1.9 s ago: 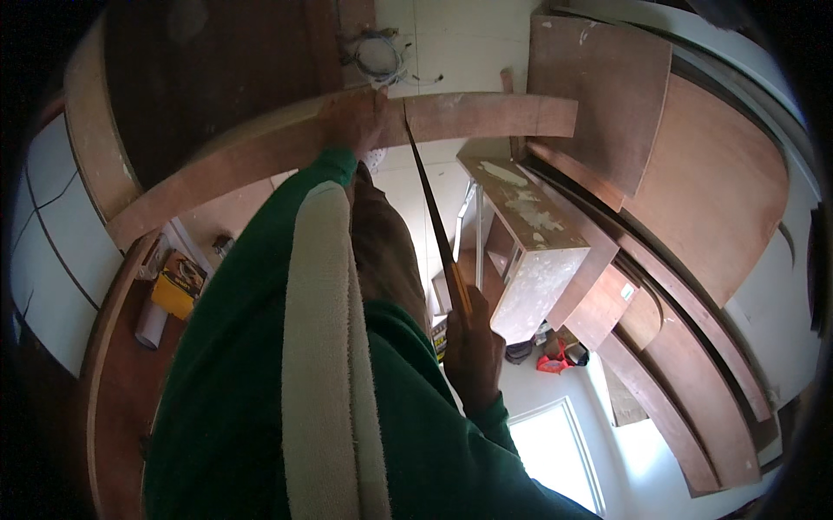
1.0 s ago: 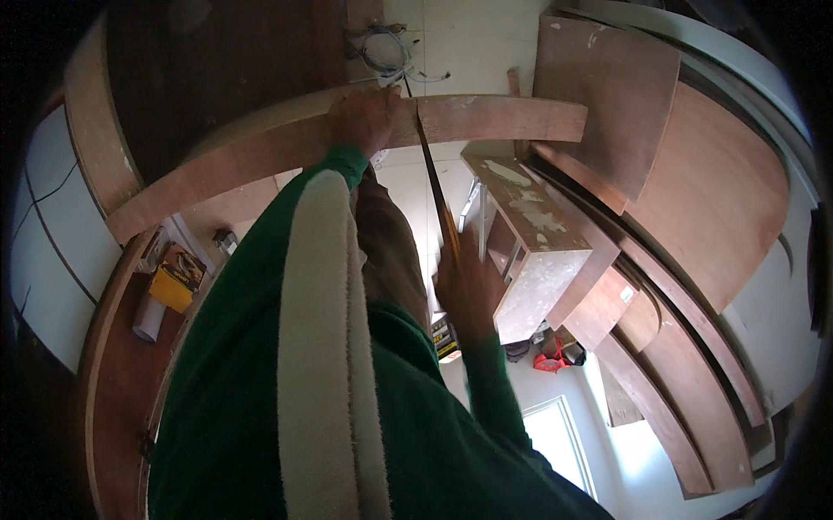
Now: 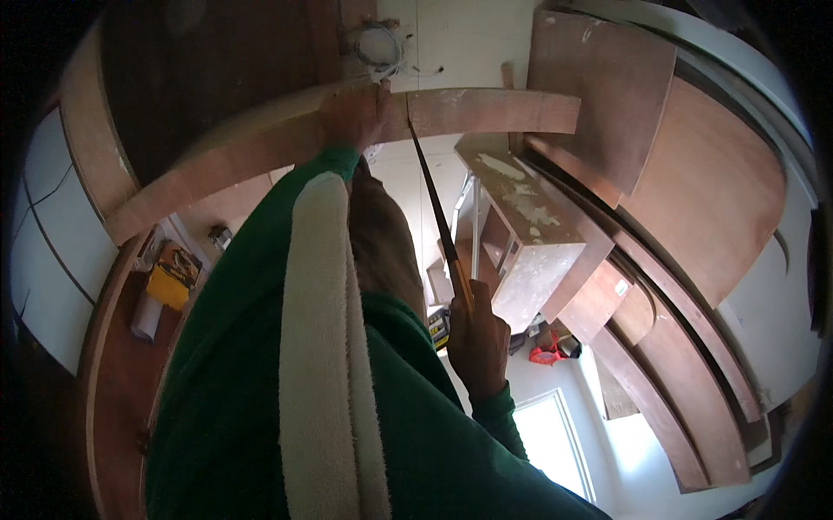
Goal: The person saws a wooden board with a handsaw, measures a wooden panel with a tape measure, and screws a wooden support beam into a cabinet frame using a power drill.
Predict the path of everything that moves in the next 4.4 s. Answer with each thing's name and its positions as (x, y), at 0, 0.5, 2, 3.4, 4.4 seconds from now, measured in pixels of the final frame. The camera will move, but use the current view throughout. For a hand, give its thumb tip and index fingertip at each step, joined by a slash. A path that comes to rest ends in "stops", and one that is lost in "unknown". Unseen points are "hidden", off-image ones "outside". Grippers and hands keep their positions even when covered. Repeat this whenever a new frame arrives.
handsaw with orange handle: (446, 239) (445, 231) (417, 105) (445, 244) (424, 189)
long plywood board: (286, 139) (282, 140) (291, 131) (285, 140) (266, 142)
right hand: (451, 280)/(457, 261) (450, 283)/(458, 261) (422, 156)/(437, 149) (454, 301)/(463, 281) (426, 237)/(439, 223)

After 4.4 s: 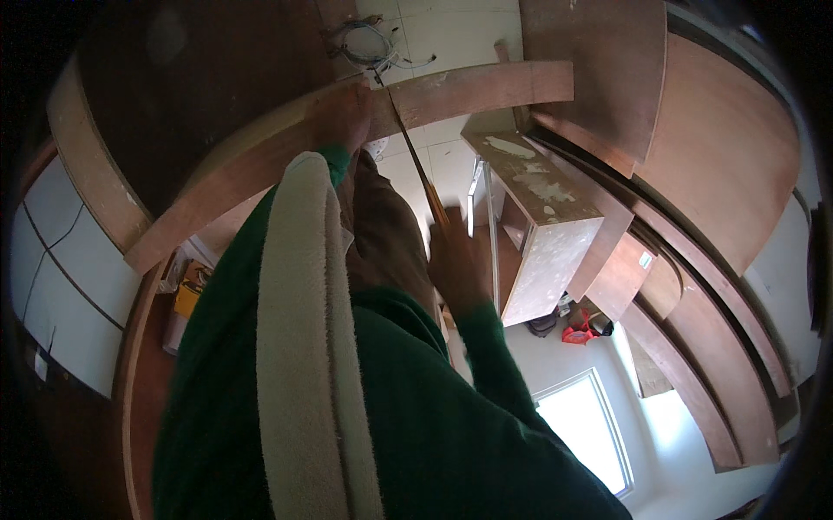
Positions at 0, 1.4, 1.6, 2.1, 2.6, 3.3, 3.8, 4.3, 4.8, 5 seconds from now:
handsaw with orange handle: (424, 182) (437, 227) (408, 103) (411, 134) (426, 202) (407, 121) (414, 151) (424, 203) (433, 231) (407, 120)
left hand: (366, 92)/(359, 100) (369, 89)/(357, 101) (379, 94)/(366, 98) (377, 83)/(361, 94) (366, 87)/(350, 99) (372, 81)/(353, 91) (368, 83)/(350, 94) (362, 83)/(345, 96) (357, 85)/(340, 95) (373, 82)/(355, 97)
right hand: (432, 229)/(443, 214) (444, 268)/(453, 250) (409, 147)/(423, 138) (417, 188)/(429, 178) (436, 254)/(444, 242) (410, 172)/(422, 161) (419, 204)/(428, 192) (432, 248)/(440, 236) (443, 273)/(449, 264) (412, 167)/(422, 158)

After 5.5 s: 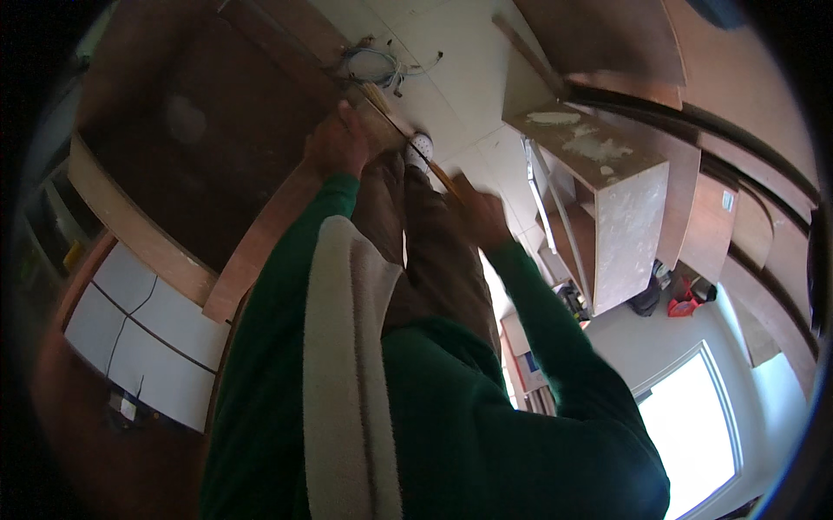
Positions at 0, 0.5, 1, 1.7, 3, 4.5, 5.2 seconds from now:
handsaw with orange handle: (419, 153) (490, 166) (502, 164) (223, 393) (175, 438) (168, 433) (168, 433)
long plywood board: (284, 208) (280, 220) (321, 172) stops
tape measure: hidden hidden hidden hidden hidden (211, 423) (292, 412)
left hand: (345, 106)/(342, 121) (363, 114)/(347, 112) (321, 214)/(310, 200) (267, 373)/(270, 357) (265, 398)/(264, 393) (208, 427)/(202, 414) (287, 415)/(285, 407)
right hand: (450, 199)/(452, 183) (514, 217)/(518, 207) (509, 204)/(519, 190) (283, 390)/(271, 390) (163, 422)/(160, 427) (152, 442)/(150, 446) (151, 411)/(148, 410)

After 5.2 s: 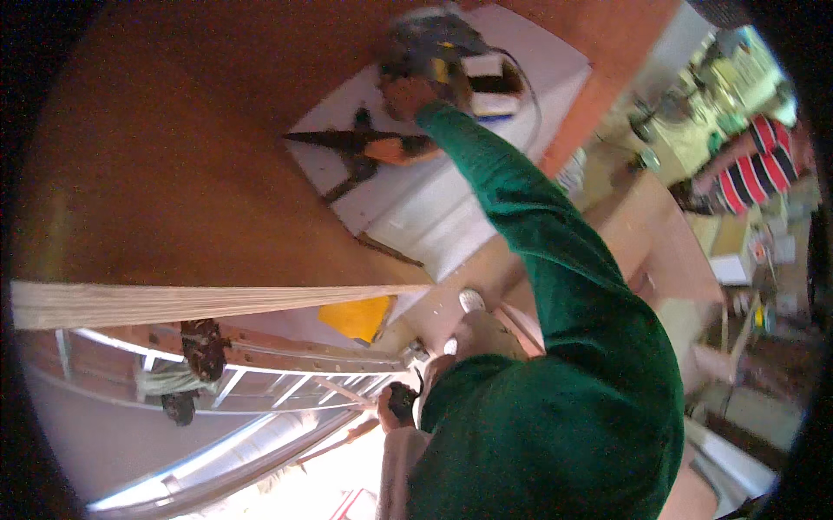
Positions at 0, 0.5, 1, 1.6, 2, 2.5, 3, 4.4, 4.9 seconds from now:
short plywood offcut: hidden (591, 370) (591, 370) (591, 370) (588, 368) (593, 377) hidden hidden (530, 429)
tape measure: (401, 402) (430, 376) (537, 380) (590, 360) (583, 361) (592, 363) (549, 335) (564, 348) (597, 393)
pencil: (389, 81) hidden hidden hidden hidden hidden hidden hidden (543, 465)
left hand: (385, 390)/(393, 384) (438, 374)/(438, 365) (541, 387)/(539, 380) (594, 359)/(589, 356) (585, 360)/(582, 355) (592, 365)/(589, 360) (552, 339)/(547, 334) (566, 352)/(563, 351) (599, 397)/(595, 392)
right hand: (396, 106)/(392, 95) (479, 361)/(478, 360) (575, 398)/(579, 394) (606, 424)/(605, 422) (584, 391)/(591, 385) (584, 398)/(587, 397) (528, 440)/(527, 440) (509, 454)/(509, 453) (543, 463)/(543, 463)

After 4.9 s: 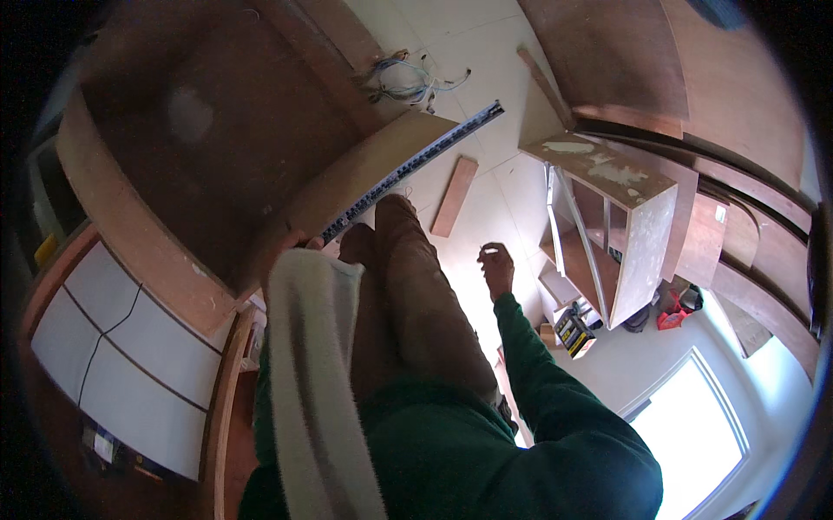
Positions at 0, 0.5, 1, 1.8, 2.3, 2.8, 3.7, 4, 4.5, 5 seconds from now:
tape measure: (307, 243) (293, 263) (294, 253) (296, 250) (295, 250) (295, 249) (295, 250) (295, 249) (323, 264) (311, 322)
pencil: (487, 252) (498, 206) (406, 165) (387, 179) (386, 179) (387, 178) (386, 181) (389, 182) (390, 170) (396, 162)
left hand: (318, 237)/(309, 242) (306, 258)/(299, 259) (310, 244)/(295, 239) (310, 244)/(299, 246) (308, 245)/(297, 246) (310, 244)/(298, 244) (308, 245)/(296, 244) (308, 243)/(295, 242) (334, 260)/(326, 261) (324, 317)/(316, 316)
right hand: (482, 253)/(483, 250) (498, 205)/(498, 198) (401, 172)/(394, 160) (380, 185)/(373, 177) (379, 183)/(372, 176) (379, 184)/(372, 176) (378, 182)/(372, 174) (381, 186)/(374, 177) (388, 174)/(378, 167) (387, 169)/(382, 161)

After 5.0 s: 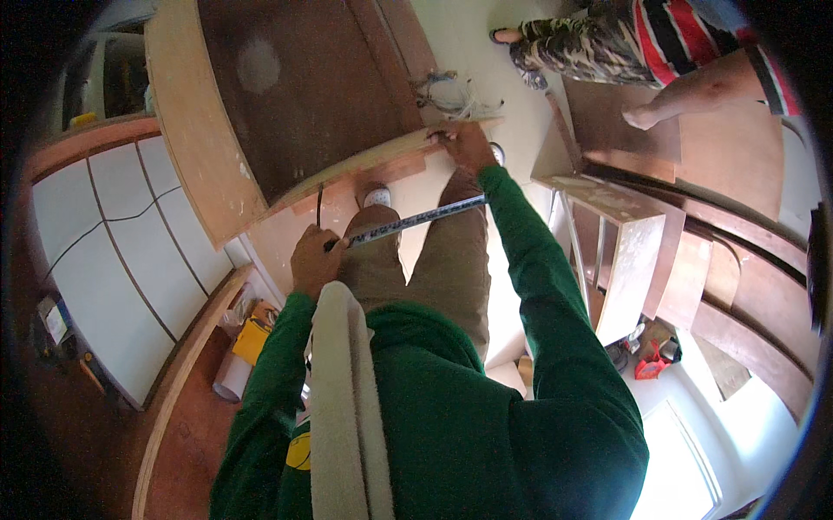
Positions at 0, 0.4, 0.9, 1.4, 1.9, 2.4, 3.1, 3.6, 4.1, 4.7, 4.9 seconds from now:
tape measure: (331, 246) (335, 227) (374, 195) (309, 92) outside outside outside stops
pencil: (442, 135) (539, 135) (609, 116) (574, 22) outside outside outside outside outside stops
left hand: (346, 243)/(336, 243) (353, 219)/(341, 227) (384, 181)/(380, 193) (323, 74)/(314, 92) outside outside stops
right hand: (435, 138)/(432, 132) (537, 134)/(534, 128) (609, 115)/(600, 114) (579, 22)/(570, 21) outside outside outside outside outside stops

